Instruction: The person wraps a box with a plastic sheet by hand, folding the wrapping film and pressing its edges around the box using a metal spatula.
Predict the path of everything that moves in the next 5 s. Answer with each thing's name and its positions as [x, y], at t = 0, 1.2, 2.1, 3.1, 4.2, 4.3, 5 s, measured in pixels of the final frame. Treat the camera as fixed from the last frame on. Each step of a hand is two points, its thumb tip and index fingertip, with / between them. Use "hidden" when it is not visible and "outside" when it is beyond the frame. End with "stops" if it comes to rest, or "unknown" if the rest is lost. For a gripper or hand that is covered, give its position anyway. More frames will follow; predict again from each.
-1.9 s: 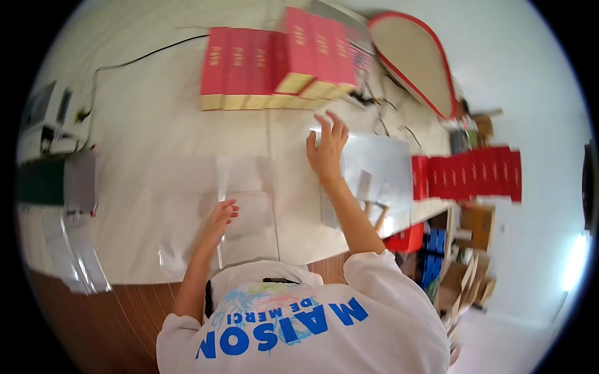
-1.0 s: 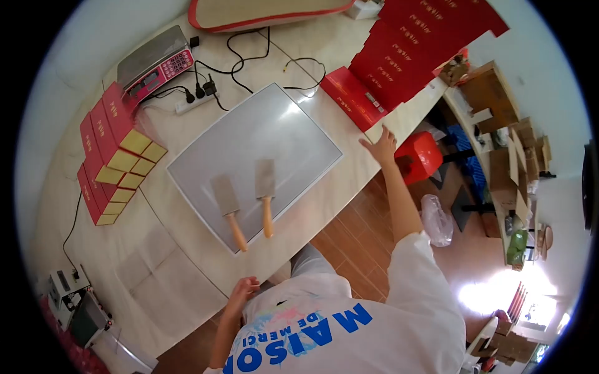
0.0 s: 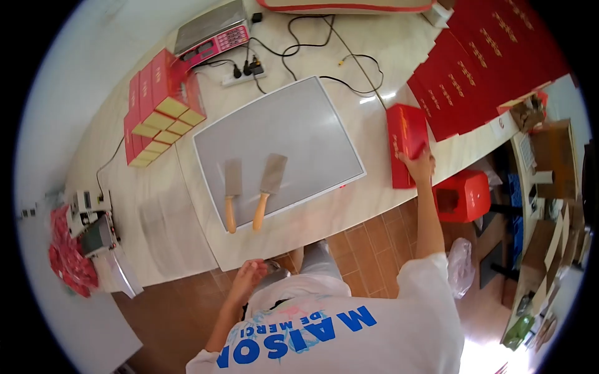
red box with gold ends: [408, 145] [176, 297] [179, 261] [151, 238] [158, 238] stops
clear plastic wrapping sheet: [176, 229] [176, 229] [176, 229] [176, 229] [161, 238] stops
left hand: [253, 262]/[262, 261] [157, 299]/[158, 284] [172, 271]/[156, 257] [165, 261]/[151, 246] [146, 253]/[138, 239] [142, 248]/[135, 234] [131, 217]/[122, 206]
right hand: [398, 156]/[428, 143] [163, 299]/[168, 276] [165, 263]/[170, 245] [141, 252]/[133, 240] [145, 273]/[143, 262] [150, 270]/[148, 265] [159, 268]/[165, 274]

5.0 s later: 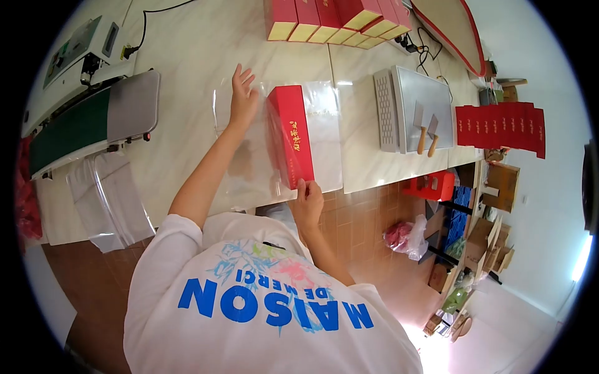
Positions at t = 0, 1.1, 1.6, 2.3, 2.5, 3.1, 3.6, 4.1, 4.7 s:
red box with gold ends: [291, 137] [291, 137] [293, 137] [293, 135] [294, 136] [297, 135] [341, 123] [272, 172] [281, 171]
left hand: [254, 88]/[238, 63] [279, 60]/[273, 58] [293, 125]/[268, 113] [292, 126]/[274, 114] [295, 126]/[281, 116] [272, 124]/[266, 127] [260, 124]/[281, 135] [209, 127]/[221, 133] [265, 100]/[262, 104]
right hand: [300, 180]/[301, 190] [298, 181]/[303, 193] [301, 183]/[305, 193] [305, 186]/[306, 193] [305, 167]/[321, 151] [294, 154]/[313, 129] [341, 163]/[362, 128] [295, 190]/[274, 171] [299, 187]/[280, 168]

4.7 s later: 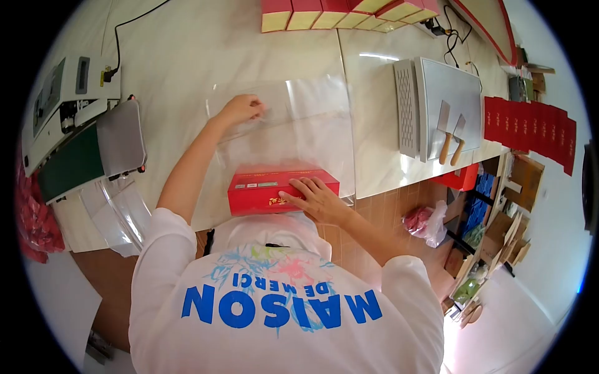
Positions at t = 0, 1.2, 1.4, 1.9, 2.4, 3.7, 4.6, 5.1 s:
red box with gold ends: [283, 191] [283, 167] [283, 168] [284, 163] [283, 164] [282, 161] stops
clear plastic wrapping sheet: [284, 150] [283, 165] [283, 170] [286, 172] [284, 175] [284, 176] [281, 175] [284, 183]
left hand: [263, 105]/[261, 108] [273, 163]/[282, 151] [275, 168]/[284, 156] [269, 194]/[278, 167] [212, 156]/[214, 149] [261, 183]/[269, 176] [261, 188]/[267, 178] [261, 186]/[262, 181]
right hand: [303, 206]/[280, 192] [302, 183]/[289, 162] [301, 181]/[290, 169] [310, 182]/[306, 164] [312, 178]/[306, 163] [338, 166]/[340, 162] [345, 160]/[338, 162] [313, 208]/[328, 191]

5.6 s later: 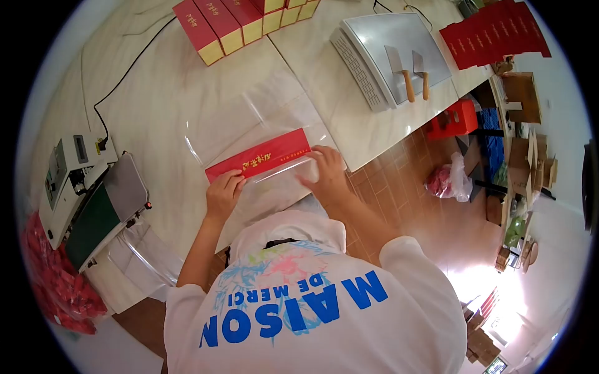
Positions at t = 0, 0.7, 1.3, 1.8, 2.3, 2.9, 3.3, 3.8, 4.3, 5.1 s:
left hand: [243, 180]/[240, 178] [243, 179]/[240, 177] [242, 177]/[239, 175] [215, 196]/[209, 194] [223, 188]/[218, 183] [220, 181]/[214, 182] [220, 180]/[213, 182] [219, 179]/[212, 182] [219, 179]/[212, 181] [225, 175]/[219, 161]
right hand: [302, 173]/[308, 153] [308, 166]/[306, 158] [277, 167]/[272, 154] [275, 161]/[279, 157] [275, 160]/[278, 157] [295, 146]/[298, 143] [294, 145]/[298, 144] [295, 145]/[289, 141] [244, 185]/[230, 170] [243, 182]/[229, 172]

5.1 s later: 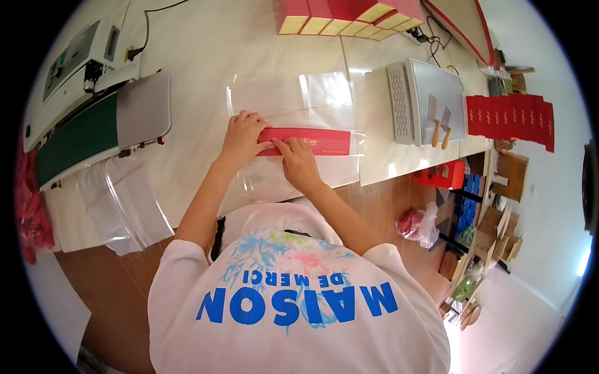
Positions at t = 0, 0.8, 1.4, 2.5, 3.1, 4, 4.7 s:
metal spatula with wooden handle: [434, 120] [434, 119] [357, 133] [337, 134] [324, 167] [368, 157] [283, 148]
left hand: [268, 143]/[268, 127] [272, 141]/[267, 127] [273, 141]/[268, 128] [273, 142]/[268, 130] [273, 141]/[268, 128] [251, 133]/[243, 120] [234, 137]/[236, 145]
right hand: [284, 156]/[276, 141] [433, 124]/[440, 124] [375, 141]/[370, 136] [350, 140]/[350, 136] [324, 181]/[330, 178] [370, 169]/[371, 165] [297, 149]/[295, 143]

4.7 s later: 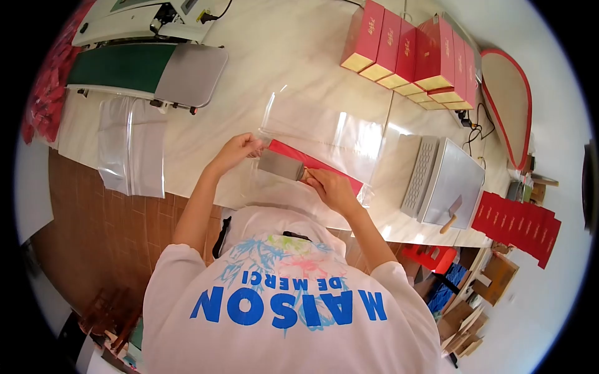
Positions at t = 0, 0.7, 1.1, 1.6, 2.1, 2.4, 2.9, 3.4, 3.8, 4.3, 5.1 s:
red box with gold ends: [314, 168] [314, 168] [314, 168] [314, 168] [314, 168] [314, 168] [314, 168] [314, 168] [314, 168] [327, 174] [313, 179]
clear plastic wrapping sheet: [312, 171] [310, 173] [311, 173] [315, 178] [315, 176] [318, 177] [313, 175] [312, 176] [323, 178] [325, 176] [309, 178]
metal spatula with wooden handle: [298, 172] [312, 161] [330, 165] [288, 188] [270, 173] [296, 165] [444, 201] stops
left hand: [259, 141]/[257, 149] [259, 140]/[258, 149] [260, 139]/[258, 148] [261, 150]/[265, 158] [259, 150]/[266, 155] [254, 150]/[261, 154] [253, 145]/[261, 154] [264, 149]/[263, 149] [225, 135]/[229, 138] [243, 151]/[254, 154] [319, 167]/[318, 137]
right hand: [310, 179]/[310, 173] [319, 174]/[321, 164] [333, 179]/[336, 172] [282, 203]/[291, 198] [269, 187]/[275, 185] [296, 179]/[298, 176] [442, 201]/[439, 203] [368, 190]/[364, 191] [383, 187]/[384, 187] [317, 187]/[329, 161] [320, 205]/[348, 179]

